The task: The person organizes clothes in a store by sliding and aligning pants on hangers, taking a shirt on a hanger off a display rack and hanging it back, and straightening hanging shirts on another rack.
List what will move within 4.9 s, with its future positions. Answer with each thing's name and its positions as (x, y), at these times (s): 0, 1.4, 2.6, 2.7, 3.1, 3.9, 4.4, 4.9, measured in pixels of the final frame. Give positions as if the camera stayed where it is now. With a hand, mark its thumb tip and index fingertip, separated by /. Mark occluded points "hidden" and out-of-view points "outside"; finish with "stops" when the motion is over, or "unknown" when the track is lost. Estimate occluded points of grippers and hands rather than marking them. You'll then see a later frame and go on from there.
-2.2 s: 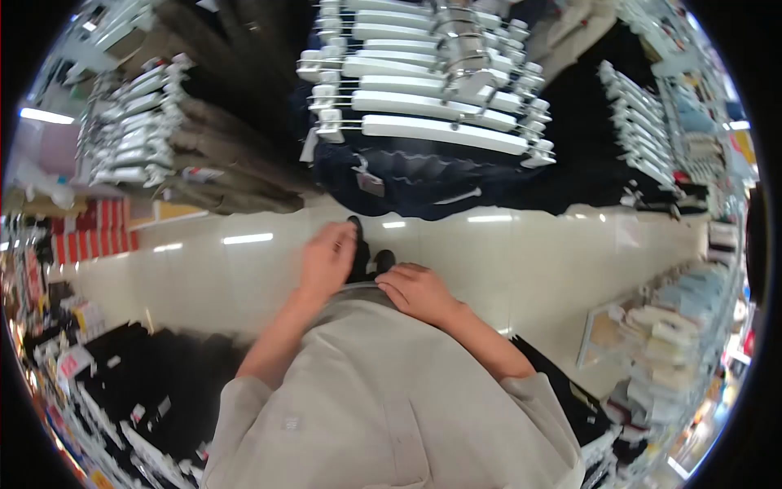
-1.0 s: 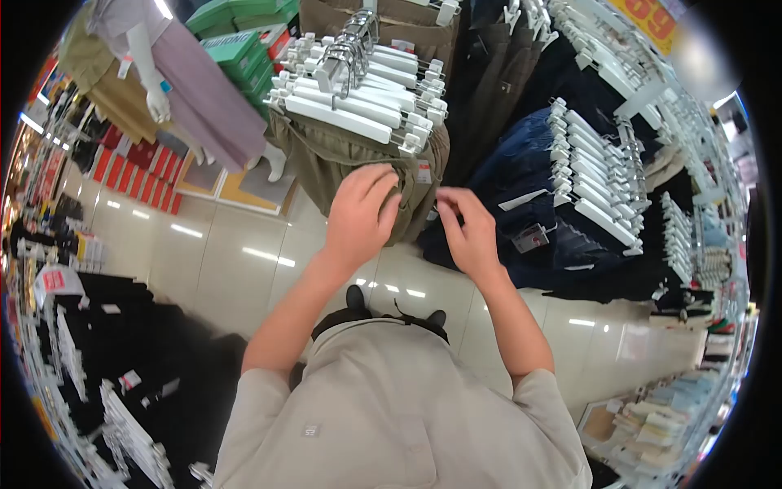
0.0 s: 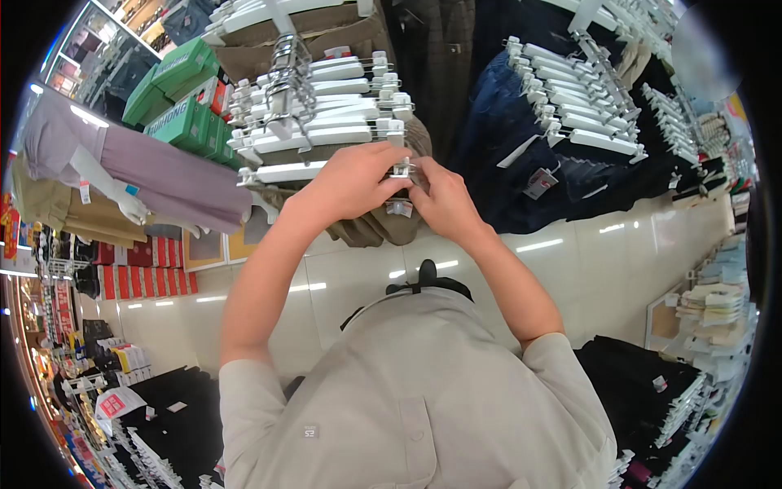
olive pants on white hanger: (336, 222) (411, 152) stops
olive pants on white hanger: (315, 175) (297, 174) hidden hidden hidden hidden hidden hidden
khaki pants on white hanger: (328, 142) (338, 124) (383, 129) (382, 128) (382, 146) hidden hidden hidden
khaki pants on white hanger: hidden hidden (359, 115) (359, 115) (359, 115) (353, 131) (355, 134) (372, 133)
left hand: (405, 185)/(403, 156) (386, 164)/(397, 124) (403, 159)/(403, 132) (403, 159)/(402, 132) (396, 154)/(393, 143) (381, 158)/(387, 123) (384, 154)/(389, 129) (390, 141)/(386, 128)
right hand: (413, 187)/(412, 168) (389, 162)/(400, 149) (425, 156)/(426, 150) (423, 156)/(424, 151) (408, 148)/(416, 139) (379, 160)/(387, 143) (401, 156)/(408, 160) (400, 148)/(410, 138)

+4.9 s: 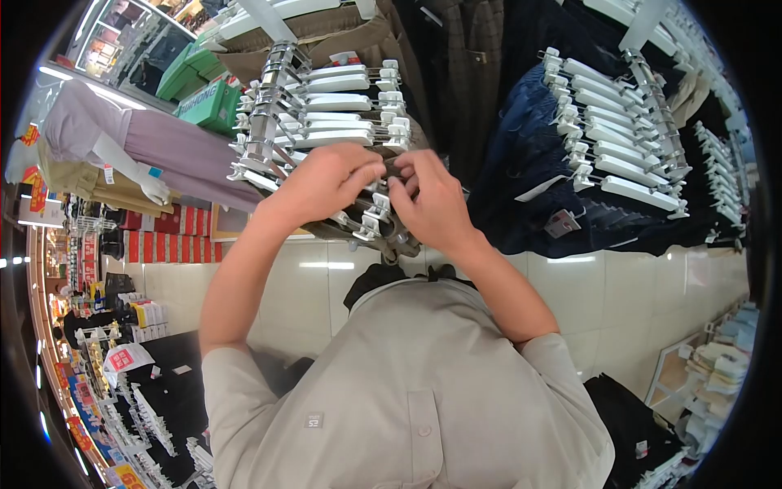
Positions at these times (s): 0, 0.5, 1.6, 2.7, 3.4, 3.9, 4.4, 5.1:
brown pants on white hanger: (332, 138) (335, 140) (334, 151) (331, 166) hidden hidden hidden hidden
brown pants on white hanger: hidden hidden (322, 127) (322, 127) (335, 130) (338, 128) (343, 134) hidden
left hand: (377, 175)/(377, 157) (382, 170)/(399, 131) (371, 164)/(371, 149) (381, 181)/(392, 154) (371, 151)/(372, 134) (387, 147)/(391, 118) (391, 145)/(393, 120) (381, 133)/(375, 126)
right hand: (387, 183)/(402, 171) (401, 165)/(414, 150) (376, 177)/(403, 168) (408, 179)/(408, 177) (389, 168)/(399, 156) (401, 148)/(405, 142) (411, 148)/(415, 151) (390, 132)/(406, 123)

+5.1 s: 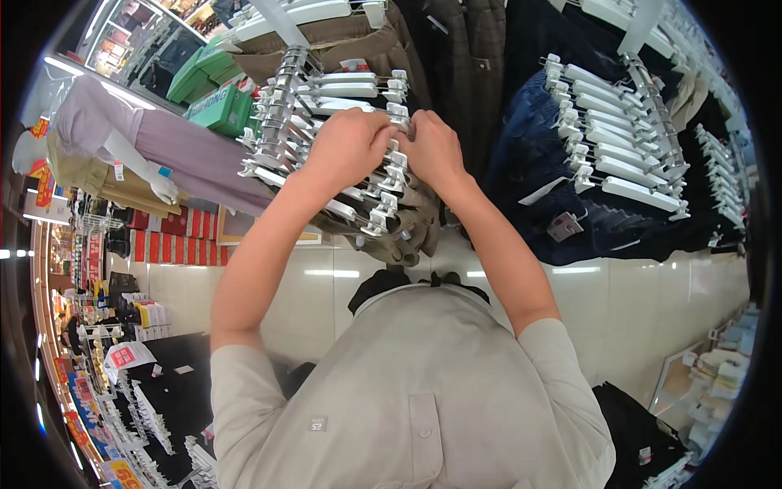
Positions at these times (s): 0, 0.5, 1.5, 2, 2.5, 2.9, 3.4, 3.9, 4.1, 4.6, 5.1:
left hand: (389, 135)/(384, 128) (397, 134)/(403, 110) (385, 115)/(387, 96) (394, 118)/(402, 95) (396, 125)/(395, 107) (383, 113)/(379, 105) (394, 94)/(399, 70) (395, 100)/(400, 77) (392, 103)/(397, 83) (388, 90)/(398, 66) (397, 93)/(393, 75)
right hand: (398, 135)/(413, 127) (422, 141)/(421, 135) (387, 128)/(404, 124) (415, 118)/(413, 112) (412, 127)/(412, 130) (389, 113)/(407, 104) (412, 99)/(415, 94) (415, 98)/(419, 98) (418, 99)/(417, 102) (397, 99)/(409, 94) (415, 98)/(417, 100)

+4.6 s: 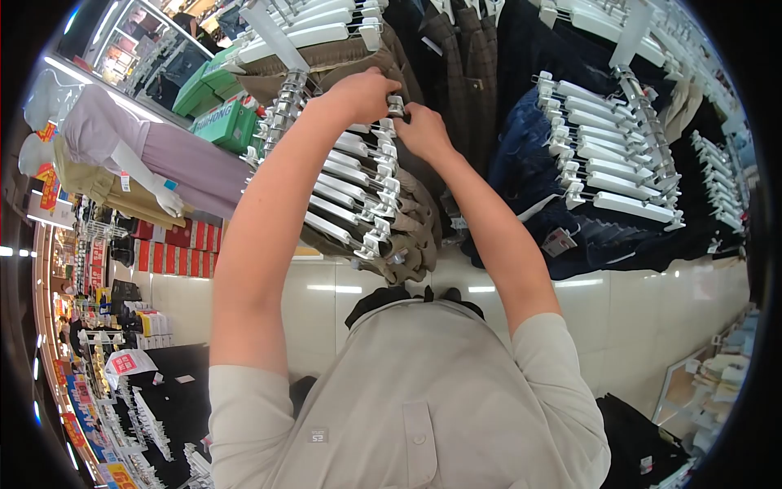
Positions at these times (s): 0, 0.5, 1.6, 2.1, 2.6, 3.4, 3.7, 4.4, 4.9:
black pants on white hanger: (348, 98) (349, 101) (363, 100) (363, 100) (374, 107) (363, 105) (360, 110) (344, 110) hidden
left hand: (384, 112)/(394, 88) (393, 115)/(389, 97) (208, 135)/(206, 120) (275, 120)/(285, 119) (292, 145)/(294, 123) (287, 125)/(294, 117) (288, 125)/(296, 122) (267, 127)/(274, 124) (270, 136)/(270, 134)
right hand: (394, 121)/(405, 115) (411, 119)/(412, 122) (431, 98)/(430, 95) (230, 95)/(234, 89) (277, 120)/(277, 111) (270, 121)/(274, 110) (270, 120)/(276, 112) (267, 118)/(272, 113) (262, 126)/(263, 119)

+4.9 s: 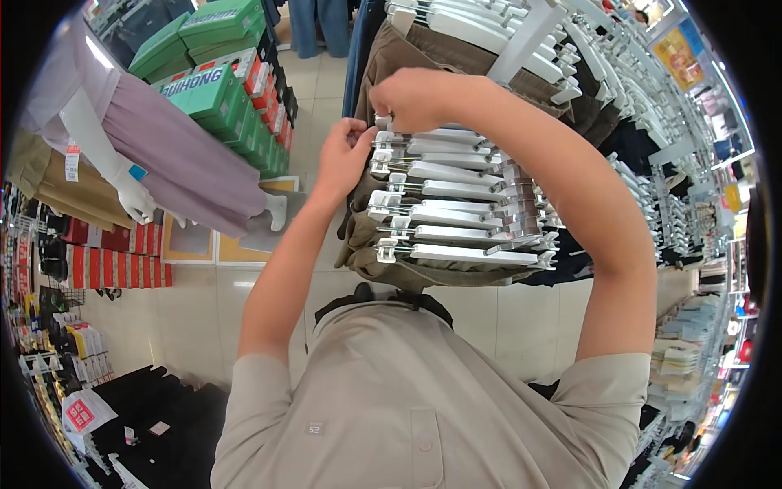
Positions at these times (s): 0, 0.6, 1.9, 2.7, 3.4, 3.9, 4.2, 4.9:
dark pants on white hanger: hidden (439, 160) (433, 143) (432, 140) (443, 140) hidden hidden hidden
left hand: (376, 132)/(365, 128) (395, 148)/(380, 137) (367, 149)/(365, 144) (384, 142)/(382, 140) (373, 136)/(368, 132) (395, 182)/(386, 174) (387, 184)/(383, 179) (363, 181)/(361, 176)
right hand: (404, 122)/(394, 110) (405, 135)/(392, 117) (398, 154)/(385, 135) (392, 139)/(402, 128) (394, 125)/(393, 114) (405, 180)/(406, 161) (406, 176)/(406, 169) (420, 186)/(408, 168)

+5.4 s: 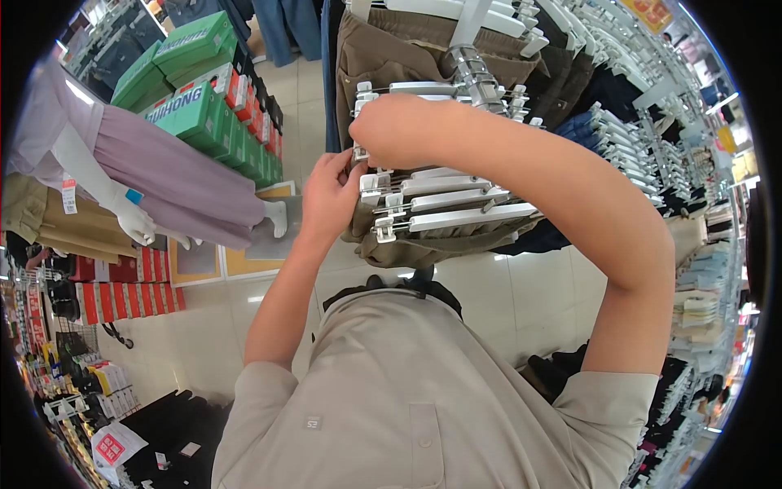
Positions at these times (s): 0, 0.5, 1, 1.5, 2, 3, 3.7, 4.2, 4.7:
khaki pants on white hanger: hidden hidden hidden hidden hidden (407, 191) (413, 177) (419, 174) (444, 178)
brown pants on white hanger: hidden hidden (421, 180) (425, 169) (426, 167) (422, 156) (432, 144) stops
left hand: (362, 168)/(355, 157) (348, 157)/(346, 151) (361, 195)/(358, 186) (376, 203)/(374, 175) (383, 188)/(384, 198) (367, 189)/(362, 185) (382, 202)/(371, 195) (362, 207)/(363, 202) (373, 235)/(368, 224)
right hand: (378, 166)/(387, 148) (377, 158)/(388, 148) (404, 180)/(399, 164) (396, 175)/(394, 158) (392, 180)/(391, 168) (396, 174)/(386, 152) (387, 193)/(383, 172) (386, 197)/(388, 177) (388, 230)/(377, 200)

